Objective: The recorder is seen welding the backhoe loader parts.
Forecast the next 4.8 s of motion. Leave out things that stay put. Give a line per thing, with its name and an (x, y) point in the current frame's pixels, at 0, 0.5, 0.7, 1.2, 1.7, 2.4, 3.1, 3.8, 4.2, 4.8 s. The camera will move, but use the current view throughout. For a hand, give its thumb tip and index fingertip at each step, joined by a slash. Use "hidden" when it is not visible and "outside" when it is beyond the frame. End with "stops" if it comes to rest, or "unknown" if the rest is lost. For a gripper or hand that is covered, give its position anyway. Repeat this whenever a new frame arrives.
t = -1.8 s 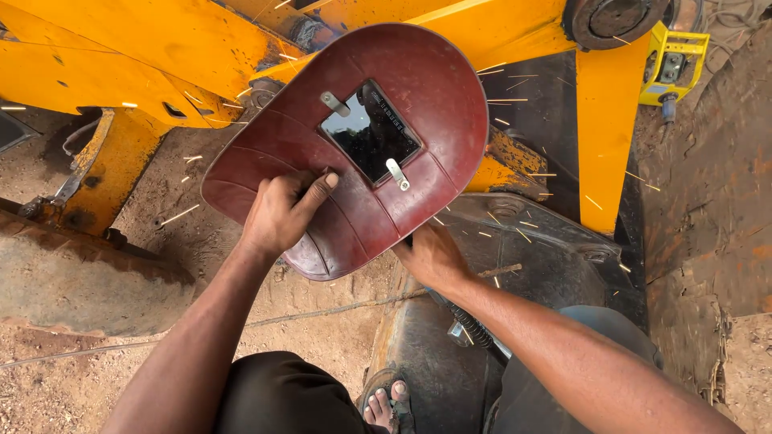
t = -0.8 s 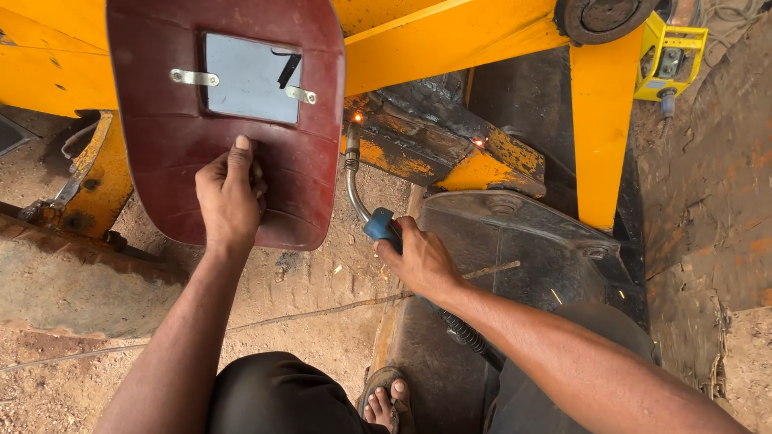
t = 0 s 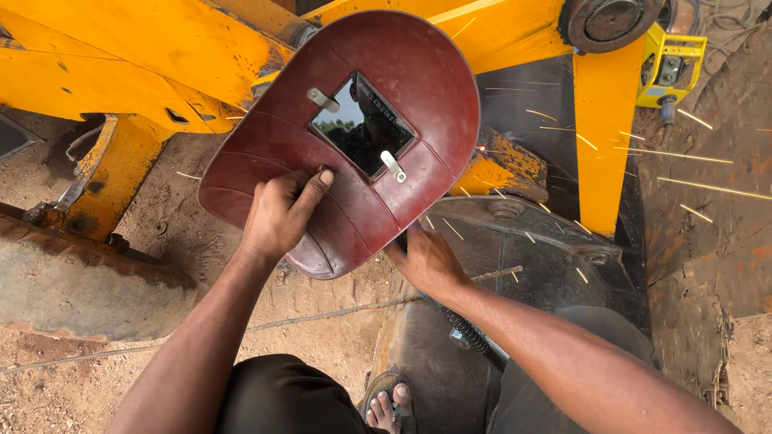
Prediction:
dark red handheld welding shield: (345, 145) (338, 139) (278, 113) (242, 110) (347, 140) (335, 127) (248, 109) (354, 145) (347, 142) (227, 114)
blue-handled welding torch: (399, 241) (399, 235) (388, 229) (389, 227) (400, 241) (396, 232) (391, 227) (402, 244) (402, 239) (391, 226)
left hand: (330, 175)/(321, 183) (322, 170)/(313, 177) (273, 144)/(281, 179) (253, 138)/(269, 179) (330, 171)/(322, 182) (318, 162)/(312, 172) (258, 141)/(270, 180) (336, 176)/(327, 186) (333, 172)/(322, 187) (243, 140)/(261, 181)
right hand: (383, 240)/(404, 227) (386, 240)/(402, 231) (387, 244)/(404, 228) (390, 245)/(404, 232) (387, 242)/(403, 229) (391, 245)/(407, 225) (391, 245)/(406, 232) (384, 247)/(405, 246) (391, 247)/(406, 242) (393, 244)/(407, 231)

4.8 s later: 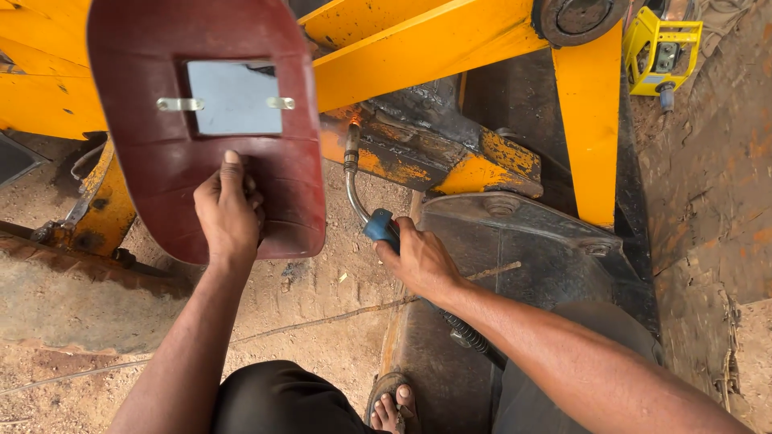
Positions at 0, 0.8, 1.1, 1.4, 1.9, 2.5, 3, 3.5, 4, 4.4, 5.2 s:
dark red handheld welding shield: (211, 127) (254, 131) (312, 147) (333, 159) (328, 157) (238, 128) (310, 150) (324, 158) (295, 142) (212, 130) (175, 125)
blue-handled welding torch: (382, 228) (382, 229) (386, 232) (395, 242) (393, 240) (384, 232) (387, 232) (393, 241) (382, 233) (383, 220) (398, 225)
left hand: (229, 151)/(248, 189) (256, 162)/(266, 200) (301, 178)/(296, 191) (321, 188)/(312, 193) (317, 185)/(308, 197) (246, 159)/(260, 201) (301, 178)/(298, 206) (316, 185)/(306, 206) (290, 171)/(291, 202) (224, 159)/(245, 199) (191, 155)/(202, 192)
right hand: (385, 246)/(398, 232) (384, 247)/(400, 234) (385, 244)/(400, 238) (382, 249)/(401, 239) (383, 248)/(400, 234) (388, 251)/(401, 236) (386, 250)/(403, 243) (380, 249)/(405, 233) (385, 253)/(401, 227) (387, 238)/(398, 218) (398, 244)/(413, 215)

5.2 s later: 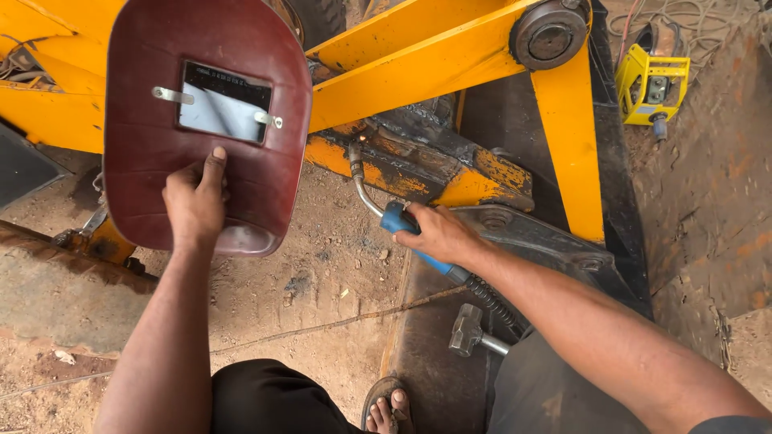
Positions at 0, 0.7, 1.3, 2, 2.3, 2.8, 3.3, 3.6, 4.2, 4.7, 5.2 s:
dark red handheld welding shield: (207, 124) (218, 136) (294, 149) (341, 170) (328, 162) (263, 129) (288, 136) (327, 153) (317, 145) (267, 123) (294, 132)
blue-handled welding torch: (398, 221) (395, 227) (395, 227) (443, 284) (403, 234) (398, 228) stops
left hand: (220, 150)/(226, 183) (237, 163)/(221, 197) (292, 179)/(272, 186) (330, 190)/(315, 186) (323, 184)/(304, 184) (277, 153)/(253, 183) (292, 166)/(276, 170) (322, 180)/(304, 178) (316, 173)/(294, 174) (280, 148)/(263, 171) (296, 163)/(281, 178)
right hand: (397, 237)/(411, 213) (395, 245)/(414, 228) (398, 244)/(415, 233) (389, 250)/(387, 226) (393, 246)/(404, 220) (397, 245)/(418, 227) (398, 246)/(418, 230) stops

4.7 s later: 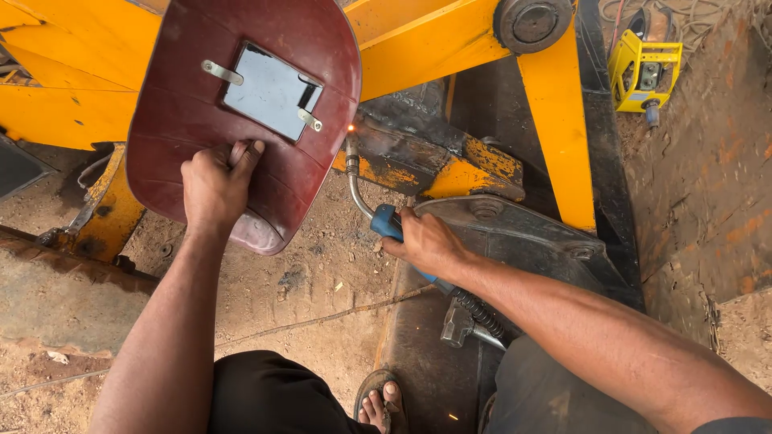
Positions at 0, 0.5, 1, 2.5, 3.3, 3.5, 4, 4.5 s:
dark red handheld welding shield: (246, 117) (275, 126) (315, 141) (279, 121) (315, 138) (310, 132) (236, 109) (267, 115)
left hand: (260, 143)/(244, 167) (278, 158)/(264, 174) (311, 169)/(286, 185) (283, 151)/(269, 166) (314, 168)/(289, 178) (307, 161)/(288, 168) (254, 132)/(247, 158) (276, 143)/(268, 164)

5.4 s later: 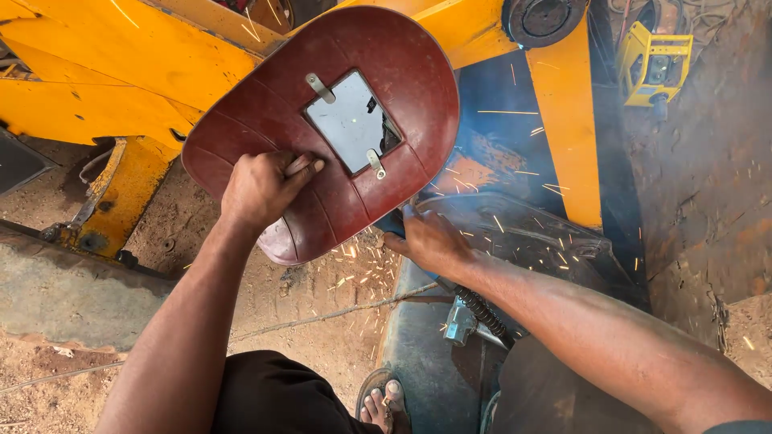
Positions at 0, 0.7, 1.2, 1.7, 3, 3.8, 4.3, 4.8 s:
dark red handheld welding shield: (326, 135) (234, 105) (253, 104) (282, 113) (214, 98) (313, 129) (325, 132) (316, 124)
left hand: (320, 167)/(297, 178) (255, 127)/(246, 154) (269, 129)/(263, 151) (288, 143)/(273, 162) (243, 126)/(236, 167) (312, 162)/(290, 172) (323, 164)/(295, 179) (314, 156)/(295, 159)

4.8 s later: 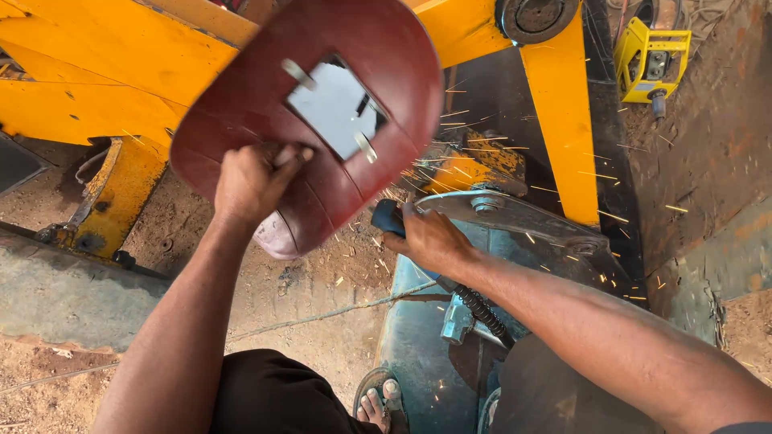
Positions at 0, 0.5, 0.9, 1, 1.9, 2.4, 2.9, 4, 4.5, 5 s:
dark red handheld welding shield: (309, 123) (219, 97) (247, 103) (257, 108) (311, 124) (217, 99) (250, 107) (309, 122) (223, 97) (252, 104)
left hand: (307, 155)/(289, 158) (247, 122)/(238, 161) (265, 127)/(257, 150) (271, 132)/(261, 154) (310, 156)/(289, 168) (245, 122)/(238, 162) (266, 131)/(258, 151) (307, 154)/(284, 169) (250, 122)/(238, 161) (267, 130)/(256, 147)

